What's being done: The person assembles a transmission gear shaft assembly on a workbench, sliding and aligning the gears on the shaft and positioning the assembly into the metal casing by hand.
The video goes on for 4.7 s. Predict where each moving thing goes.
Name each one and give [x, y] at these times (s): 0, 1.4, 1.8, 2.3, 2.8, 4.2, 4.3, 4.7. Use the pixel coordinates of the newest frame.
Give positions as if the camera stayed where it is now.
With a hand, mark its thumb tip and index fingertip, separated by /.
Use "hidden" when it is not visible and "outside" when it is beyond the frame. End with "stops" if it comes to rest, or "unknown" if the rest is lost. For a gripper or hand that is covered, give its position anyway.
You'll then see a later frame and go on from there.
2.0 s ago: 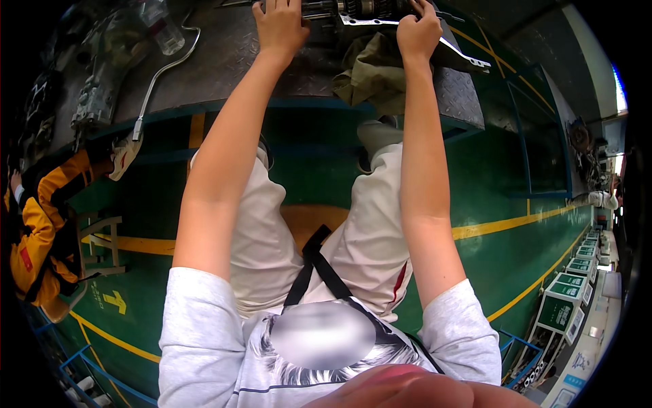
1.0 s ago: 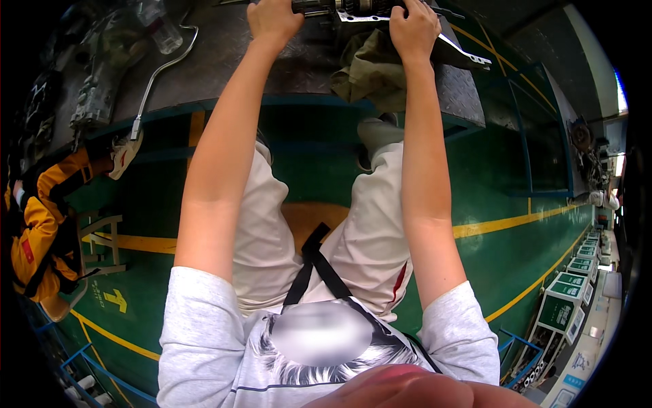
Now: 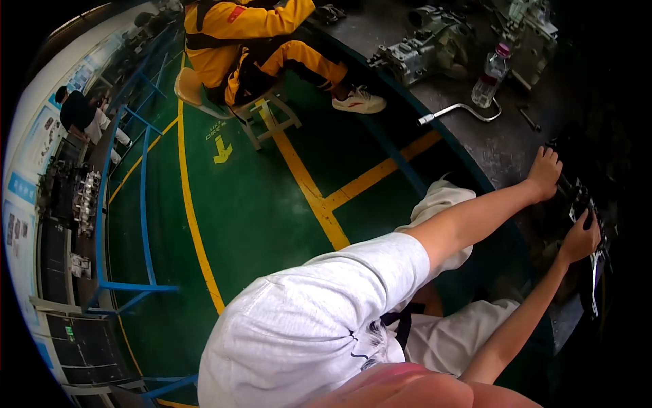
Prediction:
left hand: [556, 182]/[557, 165] [553, 173]/[553, 160] [553, 178]/[555, 161] [559, 175]/[558, 165] [560, 170]/[559, 168] [558, 168]/[552, 173] [556, 162]/[552, 164] [548, 154]/[548, 155]
right hand: [589, 209]/[596, 212] [587, 212]/[590, 217] [589, 207]/[594, 213] [591, 204]/[594, 216] [591, 204]/[593, 216] [591, 203]/[596, 202] [585, 194]/[594, 191] [571, 186]/[583, 180]

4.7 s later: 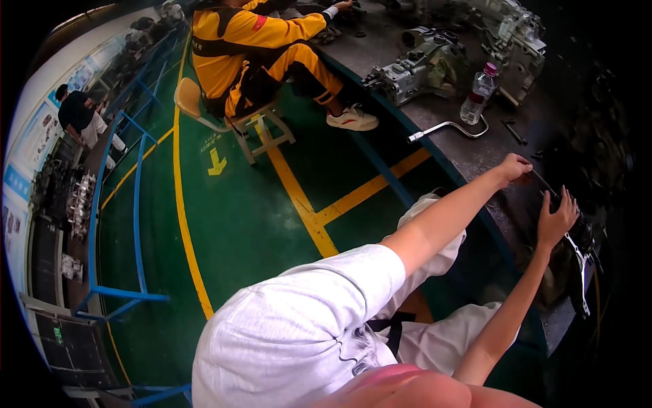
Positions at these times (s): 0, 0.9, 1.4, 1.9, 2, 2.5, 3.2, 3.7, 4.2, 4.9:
left hand: [529, 164]/[530, 166] [524, 149]/[529, 155] [530, 168]/[528, 168] [531, 159]/[522, 168] [533, 162]/[524, 166] [537, 173]/[529, 167] [533, 169]/[524, 169] [530, 161]/[522, 170] [528, 166]/[519, 164] [529, 167]/[520, 162]
right hand: [552, 192]/[564, 185] [539, 184]/[538, 177] [538, 179]/[531, 168] [538, 173]/[532, 170] [539, 173]/[533, 169] [542, 179]/[535, 170] [560, 188]/[567, 181] [566, 208]/[578, 204] [573, 213]/[588, 218] [572, 213]/[587, 221]

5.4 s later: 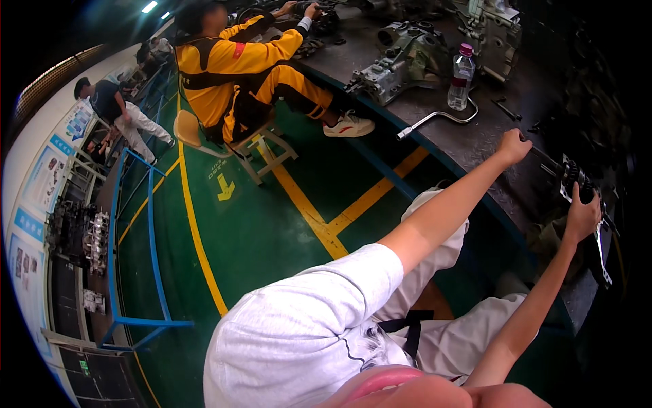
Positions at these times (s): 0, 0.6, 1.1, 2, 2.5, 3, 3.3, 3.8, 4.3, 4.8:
left hand: [529, 143]/[521, 140] [528, 142]/[520, 138] [529, 142]/[526, 148] [523, 134]/[520, 144] [517, 136]/[516, 141] [518, 137]/[516, 140] [518, 138]/[518, 142] [519, 131]/[513, 135] [524, 136]/[514, 128] [530, 140]/[531, 147]
right hand: [579, 184]/[596, 191] [580, 182]/[596, 190] [579, 184]/[595, 188] [579, 184]/[591, 182] [577, 184]/[586, 187] [579, 185]/[586, 192] [579, 185]/[586, 192] [579, 184]/[586, 191] [580, 185]/[586, 191] [577, 182]/[586, 174]

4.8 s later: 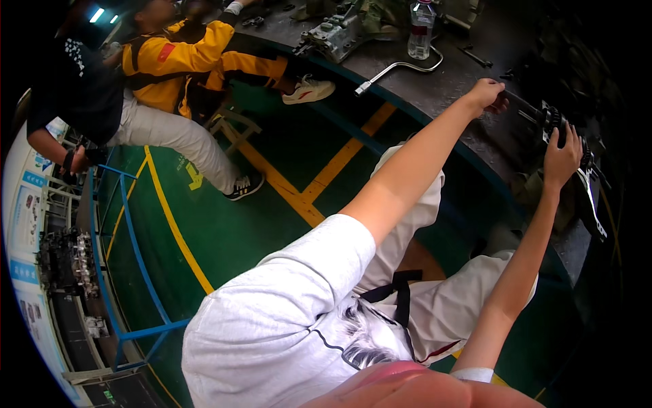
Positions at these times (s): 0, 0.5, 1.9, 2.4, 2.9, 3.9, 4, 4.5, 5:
steel transmission shaft with gears: [552, 121] [548, 117] [551, 121] [557, 127] [558, 122] [564, 136] [554, 118] [544, 121] [554, 123]
left hand: [501, 84]/[503, 91] [501, 78]/[499, 93] [501, 86]/[498, 87] [515, 111]/[513, 89] [515, 95]/[514, 93] [511, 97]/[504, 94] [505, 89]/[500, 89] [506, 106]/[503, 101] [510, 105]/[507, 101]
right hand: [558, 127]/[567, 120] [547, 121]/[561, 112] [568, 138]/[577, 135] [571, 136]/[579, 131] [571, 131]/[578, 128] [551, 132]/[570, 130] [547, 122]/[565, 120] [555, 126]/[568, 125] [559, 132]/[566, 138]

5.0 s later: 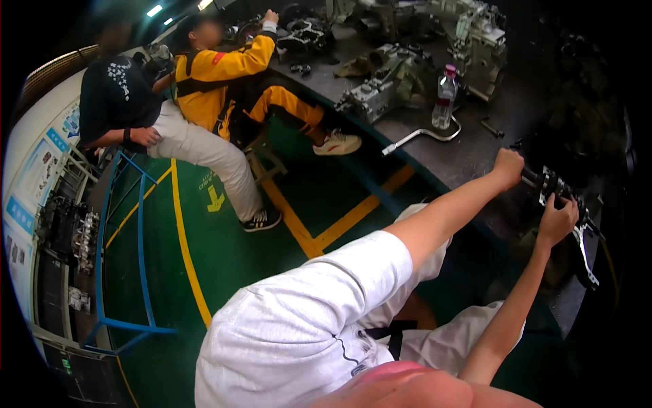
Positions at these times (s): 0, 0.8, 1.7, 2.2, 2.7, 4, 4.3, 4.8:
left hand: [516, 173]/[514, 170] [516, 180]/[514, 173] [515, 179]/[514, 174] [520, 177]/[517, 174] [524, 185]/[518, 178] [524, 188]/[518, 188] [526, 195]/[522, 192] [522, 180]/[518, 173]
right hand: [557, 196]/[564, 200] [567, 203]/[571, 191] [563, 201]/[572, 190] [571, 205]/[566, 185] [572, 201]/[566, 184] [570, 200]/[565, 180] [571, 208]/[567, 189] [569, 197]/[564, 178]

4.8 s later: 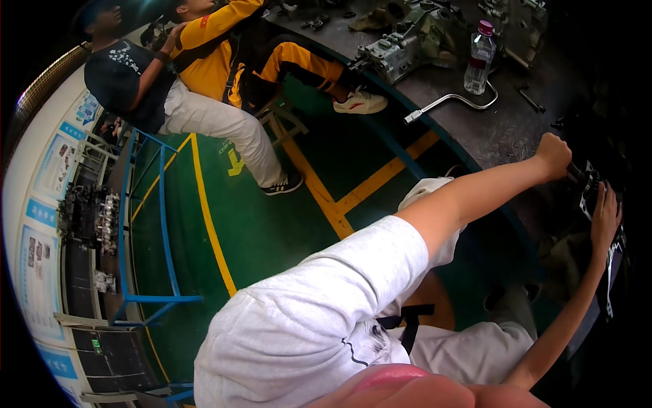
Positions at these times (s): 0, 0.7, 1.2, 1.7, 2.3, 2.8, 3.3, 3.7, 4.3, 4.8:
left hand: [563, 171]/[560, 161] [564, 168]/[561, 162] [565, 169]/[557, 167] [562, 171]/[559, 163] [561, 156]/[554, 149] [559, 166]/[564, 158] [562, 154]/[556, 147] [557, 172]/[551, 164] [559, 160]/[554, 151] [568, 165]/[566, 160]
right hand: [608, 203]/[606, 180] [606, 204]/[605, 180] [604, 193]/[606, 176] [602, 197]/[611, 185] [601, 199]/[605, 187] [602, 196]/[606, 184] [602, 196]/[605, 189] stops

